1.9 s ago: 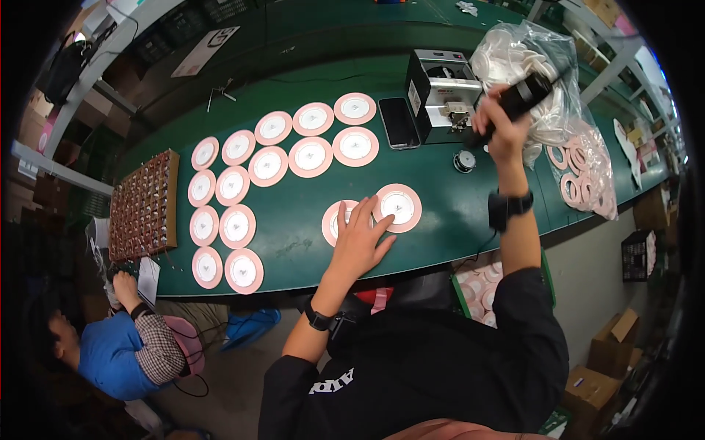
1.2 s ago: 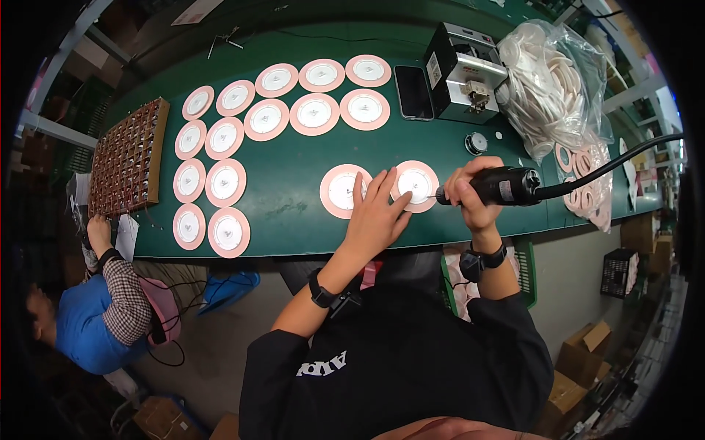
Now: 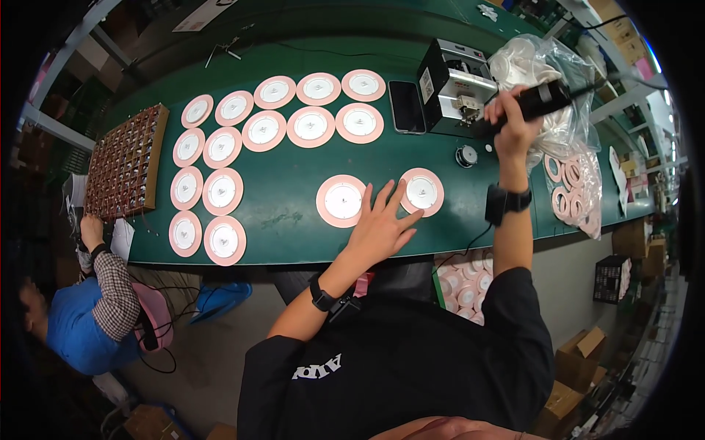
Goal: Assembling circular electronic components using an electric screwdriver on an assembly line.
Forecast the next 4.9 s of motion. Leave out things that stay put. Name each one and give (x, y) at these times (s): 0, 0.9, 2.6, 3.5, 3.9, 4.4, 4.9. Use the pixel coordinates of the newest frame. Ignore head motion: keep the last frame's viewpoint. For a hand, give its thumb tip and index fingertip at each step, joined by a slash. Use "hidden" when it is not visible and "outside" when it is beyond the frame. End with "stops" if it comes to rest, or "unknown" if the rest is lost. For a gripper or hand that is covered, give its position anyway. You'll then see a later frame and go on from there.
black electric screwdriver: (531, 104) (494, 145) (467, 139) (516, 146) (475, 181) (465, 164) (568, 299)
right hand: (502, 95)/(509, 91) (467, 141)/(475, 137) (432, 142)/(443, 134) (491, 137)/(498, 127) (440, 177)/(450, 164) (428, 166)/(439, 160) (557, 287)/(564, 277)

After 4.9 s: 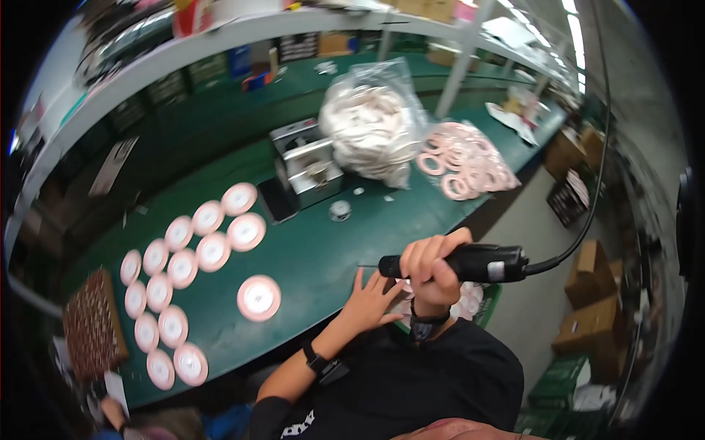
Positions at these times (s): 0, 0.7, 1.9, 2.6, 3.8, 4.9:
black electric screwdriver: (463, 264) (415, 232) hidden hidden hidden (415, 229)
pink-rimmed white disc: (259, 298) (289, 285) (311, 280) (308, 280) (311, 282) (311, 275)
left hand: (401, 317)/(402, 284) (301, 303)/(289, 276) (328, 290)/(329, 285) (325, 289)/(328, 283) (326, 290)/(327, 279) (320, 299)/(322, 283)
right hand: (441, 263)/(446, 251) (390, 236)/(399, 225) (393, 216)/(401, 206) (392, 223)/(393, 207) (383, 227)/(393, 205) (392, 227)/(401, 210)

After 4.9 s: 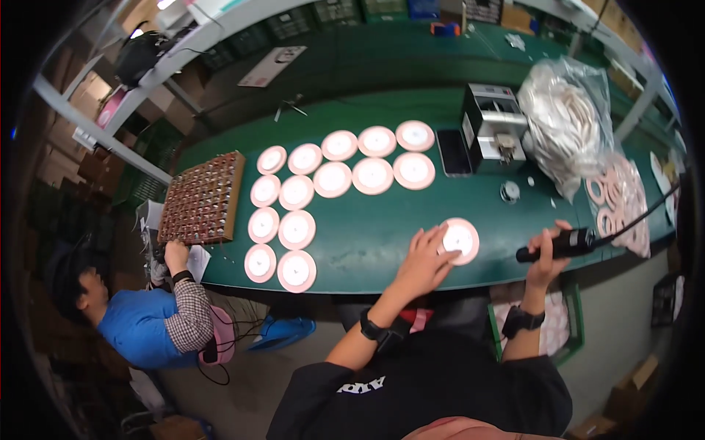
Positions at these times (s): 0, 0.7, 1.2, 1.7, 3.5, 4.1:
black electric screwdriver: (562, 245) (562, 129) (541, 108) (532, 99) (516, 208) (522, 219)
right hand: (545, 232)/(558, 221) (536, 120)/(545, 107) (520, 103)/(526, 97) (513, 94)/(519, 91) (486, 209)/(496, 193) (492, 210)/(512, 183)

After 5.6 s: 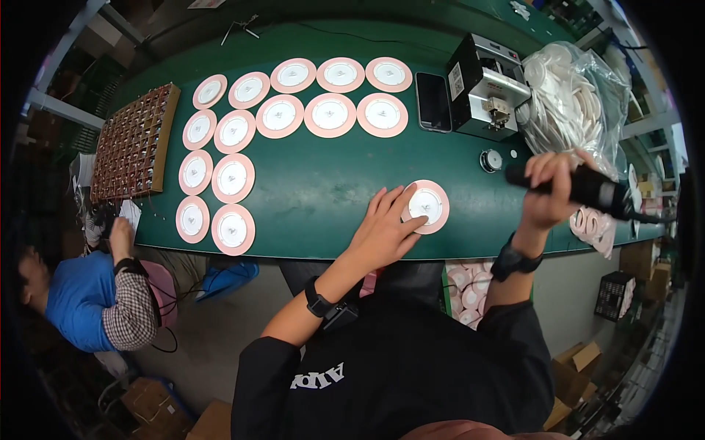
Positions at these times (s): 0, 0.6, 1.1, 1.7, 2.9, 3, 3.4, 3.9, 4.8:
black electric screwdriver: (573, 186) (564, 95) (523, 189) (506, 169) (532, 178) (525, 179) (507, 166) (575, 108) (504, 160)
left hand: (418, 236)/(424, 217) (429, 232)/(436, 206) (433, 228)/(443, 212) (434, 230)/(443, 210) (425, 224)/(436, 210) (424, 224)/(437, 211) (432, 226)/(439, 208) (414, 216)/(425, 205) (421, 223)/(427, 199)
right hand: (556, 159)/(575, 139) (543, 80)/(552, 77) (498, 172)/(512, 156) (474, 159)/(490, 151) (505, 163)/(517, 149) (495, 166)/(508, 152) (477, 155)/(490, 154) (549, 87)/(556, 89) (472, 154)/(485, 148)

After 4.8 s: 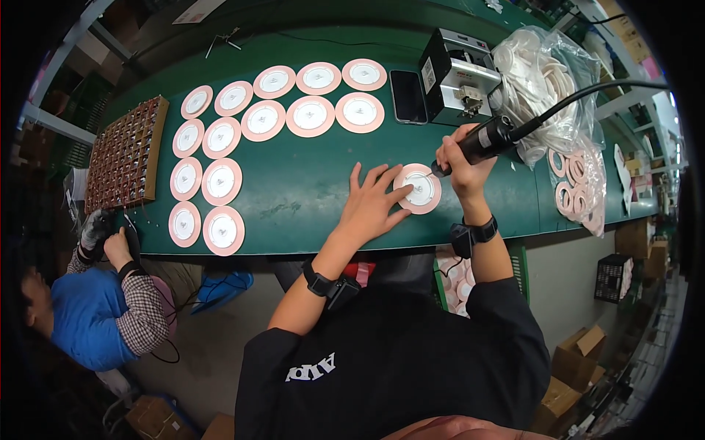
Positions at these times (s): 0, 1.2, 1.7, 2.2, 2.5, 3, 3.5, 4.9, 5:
black electric screwdriver: (479, 143) (558, 121) (530, 125) (492, 153) (490, 151) (492, 150) (481, 150) (500, 194) (500, 194)
pink-rimmed white disc: (359, 112) (386, 156) (414, 178) stops
pink-rimmed white disc: (310, 115) (333, 154) (361, 172) stops
left hand: (406, 214)/(410, 190) (387, 198)/(380, 160) (412, 216)/(409, 186) (415, 221)/(413, 197) (413, 221)/(411, 197) (412, 220)/(411, 198) (412, 221)/(412, 198) (403, 212)/(400, 210) (402, 212)/(400, 210)
right hand: (447, 140)/(460, 134) (540, 102)/(555, 86) (501, 111)/(509, 99) (462, 146)/(472, 133) (460, 144)/(470, 130) (459, 147)/(469, 126) (449, 145)/(462, 136) (480, 190)/(485, 168) (479, 190)/(484, 168)

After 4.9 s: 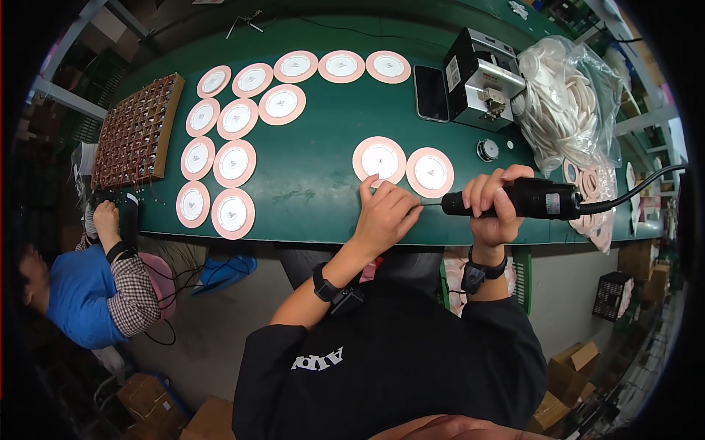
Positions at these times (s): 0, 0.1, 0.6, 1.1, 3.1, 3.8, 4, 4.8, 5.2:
black electric screwdriver: (520, 199) (520, 199) (521, 170) (508, 156) (502, 130) (557, 88) (539, 135) (493, 148) (564, 89)
left hand: (417, 208)/(415, 205) (417, 208)/(415, 206) (425, 218)/(425, 194) (423, 219)/(425, 196) unknown
right hand: (500, 193)/(507, 171) (499, 193)/(506, 171) (496, 157)/(510, 139) (480, 143)/(493, 140) (471, 122)/(482, 117) (539, 70)/(547, 70) (513, 120)/(523, 110) (460, 142)/(472, 129) (542, 72)/(553, 65)

